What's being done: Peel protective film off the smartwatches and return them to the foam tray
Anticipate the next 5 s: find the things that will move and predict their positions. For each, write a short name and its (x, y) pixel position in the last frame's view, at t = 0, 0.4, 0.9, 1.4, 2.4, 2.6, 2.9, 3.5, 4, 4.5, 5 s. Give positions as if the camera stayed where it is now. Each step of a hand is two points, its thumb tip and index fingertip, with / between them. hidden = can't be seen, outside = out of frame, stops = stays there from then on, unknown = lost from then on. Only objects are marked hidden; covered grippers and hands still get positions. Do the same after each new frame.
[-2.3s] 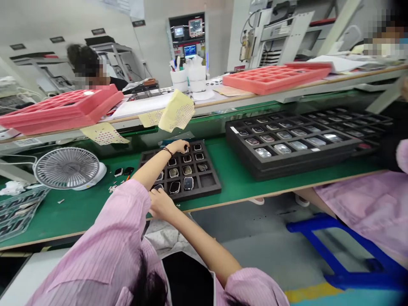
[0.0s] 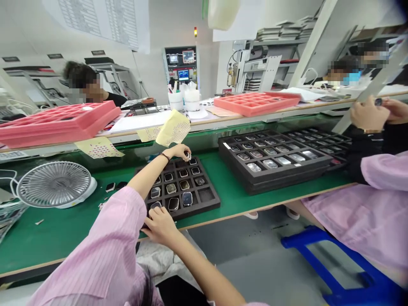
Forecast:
stack of smartwatches: (187, 154) (194, 157) (187, 155) (147, 201) (131, 208) (130, 208) (132, 204) (132, 203) (132, 207) stops
left hand: (187, 161)/(191, 156) (194, 163)/(198, 158) (190, 163)/(190, 152) (142, 208)/(151, 193) (115, 210)/(118, 210) (118, 208)/(118, 212) (114, 202)/(118, 205) (118, 201)/(122, 208) (116, 200)/(127, 203) (107, 207)/(113, 208) (108, 214)/(111, 212)
right hand: (142, 230)/(145, 221) (144, 228)/(147, 224) (155, 222)/(152, 211) (137, 206)/(145, 190) (129, 200)/(129, 198) (129, 200)/(129, 198) (133, 197)/(131, 195) (131, 198)/(135, 189) (132, 202)/(134, 192) (126, 202)/(129, 196) (130, 200)/(131, 197)

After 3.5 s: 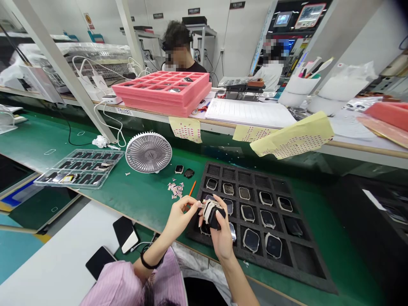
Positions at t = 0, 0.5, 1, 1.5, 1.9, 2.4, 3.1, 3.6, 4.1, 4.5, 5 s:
stack of smartwatches: (214, 214) (213, 218) (208, 216) (208, 215) (211, 214) (210, 220) (210, 237) (202, 229) (205, 222) (211, 213) (214, 210)
left hand: (199, 202)/(199, 209) (203, 206)/(206, 209) (184, 197)/(186, 198) (175, 196)/(177, 193) (181, 197)/(184, 196) (195, 224)/(203, 225) (200, 246)/(199, 235) (180, 195)/(179, 194) (175, 189)/(174, 189) (194, 199)/(193, 199) (209, 206)/(205, 213)
right hand: (216, 210)/(216, 194) (217, 216)/(214, 197) (209, 211)/(207, 198) (211, 208)/(209, 200) (214, 204)/(206, 198) (211, 207)/(197, 207) (206, 226)/(193, 218) (200, 219)/(195, 205) (205, 212)/(200, 200) (213, 206)/(214, 190) (212, 213)/(220, 195)

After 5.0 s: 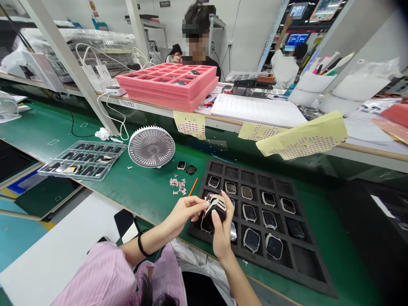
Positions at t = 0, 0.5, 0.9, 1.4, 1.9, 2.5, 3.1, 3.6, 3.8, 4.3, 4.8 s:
stack of smartwatches: (216, 208) (217, 208) (217, 217) (212, 223) (213, 212) (217, 209) (219, 207) (219, 206) (221, 206) (224, 206) (227, 208)
left hand: (211, 204)/(207, 211) (211, 207)/(207, 212) (210, 210)/(212, 212) (205, 222)/(212, 221) (176, 193)/(174, 193) (208, 201)/(206, 201) (215, 204)/(214, 203) (213, 203)/(213, 202) (214, 204)/(217, 202) (213, 210)/(219, 199) (217, 222)/(223, 201)
right hand: (214, 211)/(223, 193) (214, 213)/(221, 195) (216, 222)/(223, 203) (211, 226)/(214, 203) (216, 211)/(222, 191) (219, 203)/(222, 188) (219, 206)/(227, 190) (218, 207)/(227, 190) (220, 206)/(228, 191) (223, 207)/(232, 192) (228, 208)/(237, 192)

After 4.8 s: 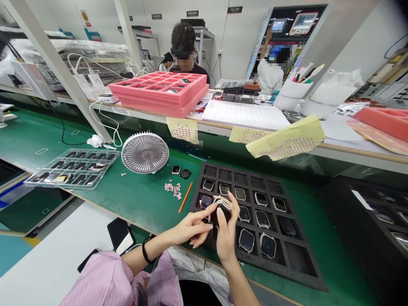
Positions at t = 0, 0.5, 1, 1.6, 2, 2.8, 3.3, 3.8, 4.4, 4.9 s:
stack of smartwatches: (221, 210) (217, 211) (214, 213) (236, 189) (234, 183) (234, 185) (284, 171) (238, 169) (227, 168) (230, 171)
left hand: (212, 225)/(217, 203) (211, 214)/(224, 204) (222, 226)/(223, 203) (225, 191)/(220, 179) (224, 170)/(224, 169) (225, 175)/(225, 172) (224, 172)/(224, 170) (219, 166)/(221, 164) (213, 163)/(215, 162) (219, 174)/(224, 160)
right hand: (222, 210)/(230, 194) (209, 211)/(224, 191) (215, 215)/(210, 205) (230, 188)/(226, 183) (230, 180)/(229, 178) (229, 183)/(229, 179) (278, 166)/(278, 162) (231, 168)/(232, 164) (219, 168)/(222, 165) (225, 168)/(226, 166)

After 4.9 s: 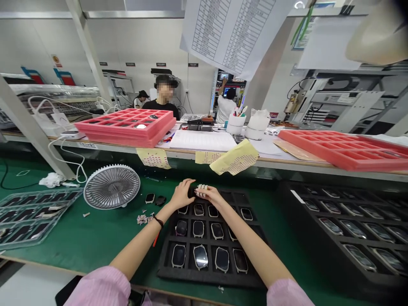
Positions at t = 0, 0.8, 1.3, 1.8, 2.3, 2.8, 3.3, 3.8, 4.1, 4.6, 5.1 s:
stack of smartwatches: hidden hidden hidden (185, 206) (184, 206) (199, 207) (207, 199) (217, 209) (226, 202) (236, 209) (237, 210)
left hand: (194, 196)/(196, 181) (206, 193)/(205, 179) (234, 204)/(235, 193) (188, 205)/(192, 204) (183, 212)/(193, 200) (199, 213)/(205, 201) (208, 207)/(211, 200) (215, 215)/(221, 204) (226, 209)/(228, 200) (232, 213)/(237, 209) (232, 212)/(240, 210)
right hand: (197, 189)/(198, 187) (207, 188)/(205, 188) (237, 183)/(232, 180) (206, 198)/(203, 189) (201, 206)/(197, 197) (222, 192)/(219, 184) (230, 187)/(226, 181) (233, 186)/(229, 181) (236, 184)/(231, 179) stops

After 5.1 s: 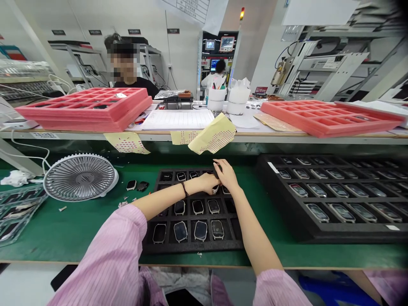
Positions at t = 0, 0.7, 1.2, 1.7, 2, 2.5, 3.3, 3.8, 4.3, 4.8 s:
stack of smartwatches: (216, 187) (182, 187) (162, 208) (172, 208) (170, 211) (164, 215) (162, 220) (160, 222) (158, 234) (161, 232)
left hand: (212, 190)/(219, 187) (186, 192)/(185, 178) (164, 216)/(162, 190) (133, 214)/(134, 213) (135, 215)/(136, 217) (138, 211)/(143, 203) (145, 227)/(150, 227) (146, 230)/(152, 232) (147, 243)/(143, 240) (123, 207)/(123, 210)
right hand: (215, 163)/(211, 160) (184, 179)/(179, 177) (157, 202)/(158, 194) (175, 199)/(167, 197) (173, 201)/(164, 200) (167, 203)/(157, 205) (162, 208)/(153, 209) (161, 210)/(151, 212) (154, 226)/(148, 222) (158, 221)/(154, 213)

